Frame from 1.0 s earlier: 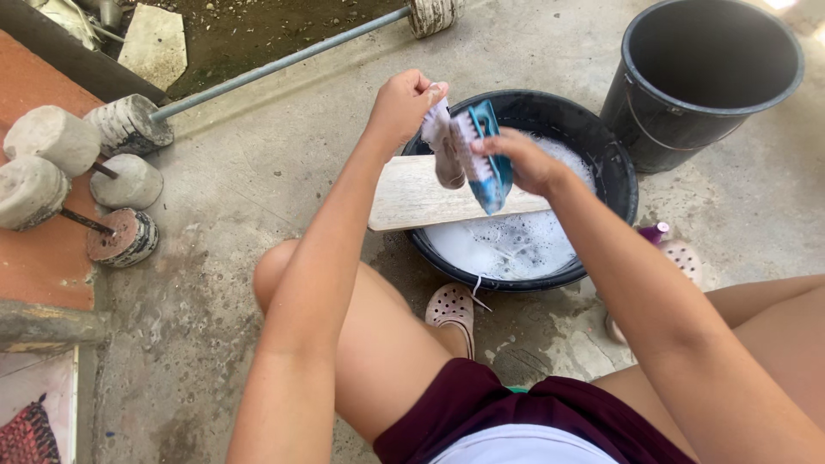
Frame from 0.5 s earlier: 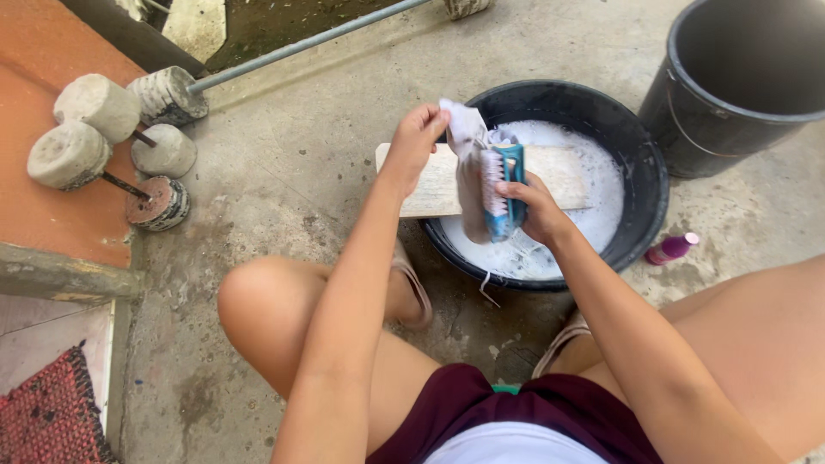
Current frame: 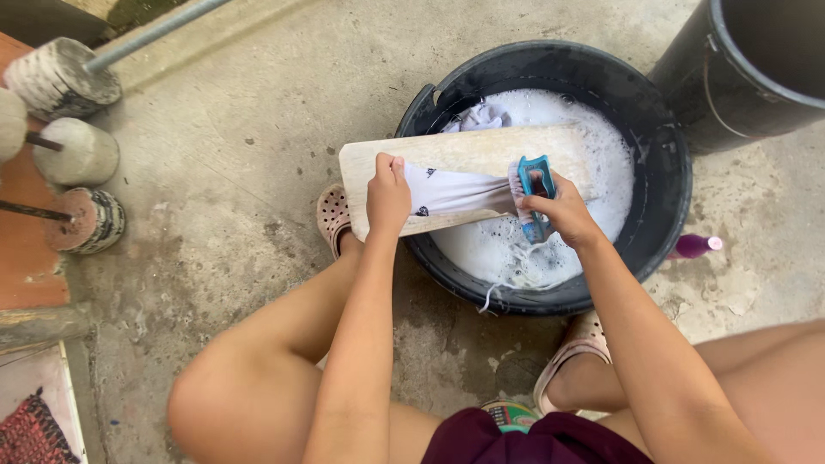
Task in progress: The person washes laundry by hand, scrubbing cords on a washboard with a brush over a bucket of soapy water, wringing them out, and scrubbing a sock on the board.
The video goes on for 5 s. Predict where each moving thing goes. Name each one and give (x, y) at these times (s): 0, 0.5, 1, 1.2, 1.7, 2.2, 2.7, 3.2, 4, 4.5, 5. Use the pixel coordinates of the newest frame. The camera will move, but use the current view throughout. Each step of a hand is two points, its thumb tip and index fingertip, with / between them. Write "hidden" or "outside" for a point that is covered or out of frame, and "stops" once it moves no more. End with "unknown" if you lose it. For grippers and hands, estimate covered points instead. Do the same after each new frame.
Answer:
blue scrub brush: (534, 197) (519, 244) (521, 228) (456, 172) (464, 172) (449, 181) (448, 186) (446, 182) (515, 167) (565, 169) (543, 234)
white sock with black marks: (458, 191) (465, 181) (465, 177) (502, 183) (502, 175) (493, 175) (488, 177) (488, 174) (461, 174) (477, 179) (489, 181)
left hand: (398, 159)/(397, 169) (421, 168)/(424, 165) (422, 178)/(432, 167) (424, 176)/(430, 161) (426, 177)/(430, 160) (425, 182)/(429, 161) (426, 183)/(428, 163) (426, 182)/(428, 162) (426, 181)/(430, 160) (426, 183)/(430, 164) (483, 181)/(491, 176)
right hand: (523, 201)/(523, 182) (530, 261)/(517, 232) (505, 237)/(512, 208) (435, 170)/(467, 147) (446, 165)/(474, 147) (434, 179)/(463, 157) (439, 180)/(469, 160) (431, 181)/(461, 160) (497, 159)/(528, 154) (551, 159)/(580, 156) (537, 226)/(564, 228)

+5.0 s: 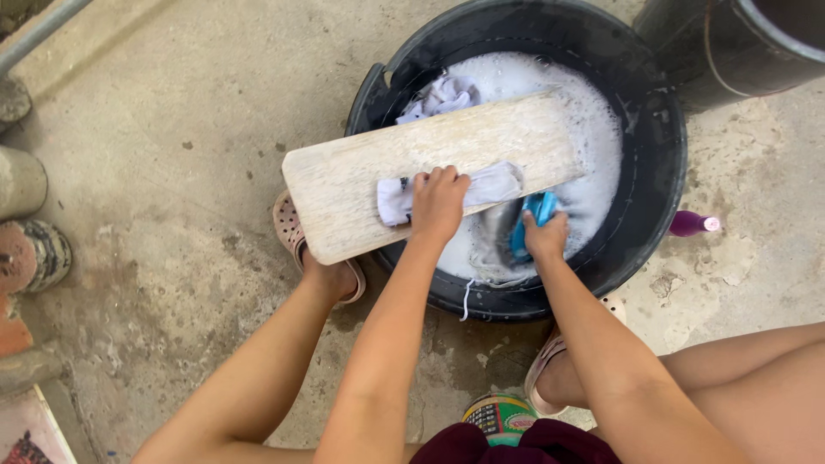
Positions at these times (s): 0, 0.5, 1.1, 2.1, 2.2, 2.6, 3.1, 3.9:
blue scrub brush: (532, 222) (553, 230) (462, 134) (420, 169) (437, 128) (444, 141) (468, 139) (453, 126)
white sock with black marks: (467, 188) (416, 192) (428, 178) (404, 178) (420, 177) (423, 180) (430, 175) (427, 174)
left hand: (460, 189)/(468, 182) (380, 225)/(377, 224) (417, 215)/(402, 183) (413, 213)/(395, 180) (414, 216)/(398, 184) (414, 217)/(399, 183) (415, 216)/(401, 183) (419, 214)/(406, 181)
right hand: (525, 215)/(554, 212) (567, 219)/(567, 218) (443, 131)/(474, 110) (409, 168)/(436, 131) (421, 131)/(452, 96) (429, 149)/(456, 114) (445, 144)/(475, 118) (430, 131)/(461, 104)

